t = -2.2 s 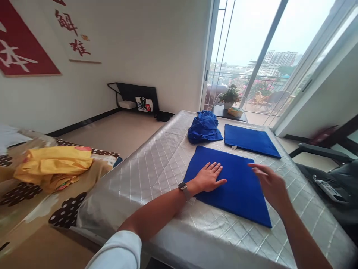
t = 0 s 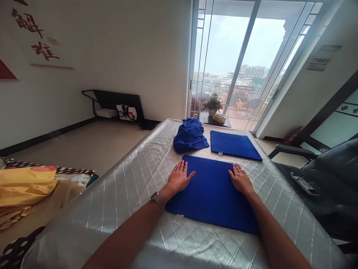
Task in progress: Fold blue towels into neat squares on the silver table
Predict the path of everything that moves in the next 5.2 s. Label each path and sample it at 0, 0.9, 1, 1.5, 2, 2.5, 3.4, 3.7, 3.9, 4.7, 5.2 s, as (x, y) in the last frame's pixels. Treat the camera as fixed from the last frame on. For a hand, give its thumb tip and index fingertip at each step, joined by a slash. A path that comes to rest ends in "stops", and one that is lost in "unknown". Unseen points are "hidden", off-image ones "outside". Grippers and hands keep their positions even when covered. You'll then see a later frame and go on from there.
left hand: (195, 172)/(186, 163) (244, 167)/(237, 158) (241, 168)/(234, 158) (201, 161)/(192, 151) (198, 162)/(189, 152) (197, 161)/(189, 153) (238, 184)/(234, 174) (203, 176)/(199, 166) (192, 174)/(188, 164) (203, 180)/(200, 168) (223, 211)/(221, 190)
right hand: (230, 172)/(234, 165) (230, 175)/(231, 165) (230, 174)/(232, 165) (230, 172)/(234, 165) (230, 171)/(234, 165) (231, 179)/(234, 171) (231, 181)/(233, 172) (231, 179)/(234, 171) (231, 179)/(234, 171) (234, 200)/(238, 187) (235, 200)/(238, 187)

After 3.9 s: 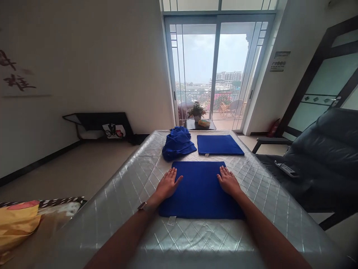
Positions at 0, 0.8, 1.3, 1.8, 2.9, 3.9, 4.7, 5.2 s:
left hand: (182, 177)/(178, 169) (191, 180)/(188, 170) (211, 204)/(209, 186) (183, 210)/(180, 191) (188, 214)/(189, 194) (181, 214)/(184, 217) (217, 213)/(216, 209) (230, 241)/(230, 209)
right hand: (218, 175)/(220, 168) (223, 193)/(225, 181) (222, 192)/(225, 181) (224, 199)/(225, 186) (225, 211)/(226, 196) (224, 200)/(223, 188) (221, 188)/(223, 178) (222, 188)/(224, 178)

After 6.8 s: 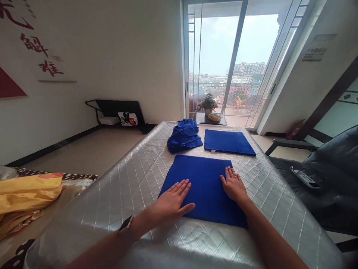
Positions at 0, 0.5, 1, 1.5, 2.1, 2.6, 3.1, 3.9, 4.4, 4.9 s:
left hand: (195, 206)/(195, 184) (229, 185)/(224, 171) (188, 170)/(183, 160) (188, 170)/(183, 161) (198, 166)/(189, 159) (229, 165)/(227, 161) (194, 161)/(189, 155) (192, 161)/(186, 155) (210, 164)/(205, 157) (210, 169)/(206, 161)
right hand: (222, 176)/(227, 168) (224, 178)/(227, 169) (224, 176)/(228, 168) (221, 166)/(226, 160) (221, 166)/(226, 160) (224, 169)/(225, 161) (221, 166)/(226, 160) (222, 172)/(226, 165) stops

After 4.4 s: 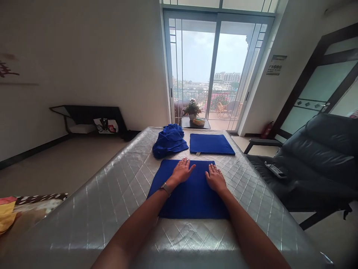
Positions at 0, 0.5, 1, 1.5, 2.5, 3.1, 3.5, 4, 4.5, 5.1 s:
left hand: (195, 166)/(190, 160) (195, 171)/(191, 164) (174, 170)/(167, 163) (174, 171)/(167, 163) (204, 167)/(200, 162) (177, 165)/(170, 159) unknown

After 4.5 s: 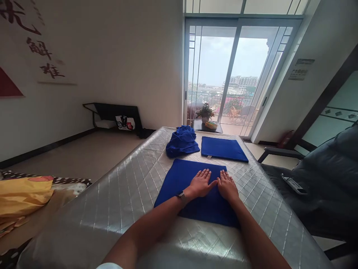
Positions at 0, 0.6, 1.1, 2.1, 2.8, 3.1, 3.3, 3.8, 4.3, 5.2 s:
left hand: (215, 182)/(211, 172) (185, 176)/(179, 168) (190, 180)/(185, 169) (179, 202)/(178, 185) (199, 232)/(209, 219) (242, 219)/(243, 219) (233, 194)/(233, 194) (168, 189)/(172, 194) (169, 198)/(170, 203) (221, 193)/(220, 195)
right hand: (218, 179)/(221, 172) (219, 181)/(221, 173) (218, 195)/(222, 185) (220, 198)/(221, 187) (229, 218)/(222, 208) (231, 223)/(224, 213) (231, 221)/(226, 211) (229, 220)/(227, 211) (228, 217)/(226, 213) (217, 188)/(219, 179)

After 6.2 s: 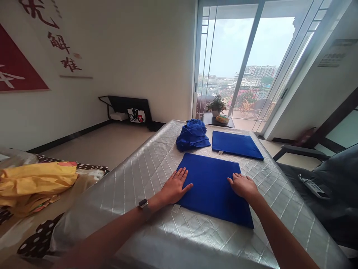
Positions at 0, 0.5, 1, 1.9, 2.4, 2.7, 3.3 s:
left hand: (192, 186)/(188, 172) (192, 185)/(188, 171) (240, 177)/(234, 168) (200, 164)/(193, 157) (199, 164)/(193, 157) (199, 164)/(192, 157) (239, 171)/(237, 164)
right hand: (228, 178)/(232, 173) (229, 174)/(234, 168) (232, 178)/(233, 169) (230, 174)/(234, 168) (228, 168)/(232, 162) (228, 168)/(232, 162) (231, 173)/(232, 164)

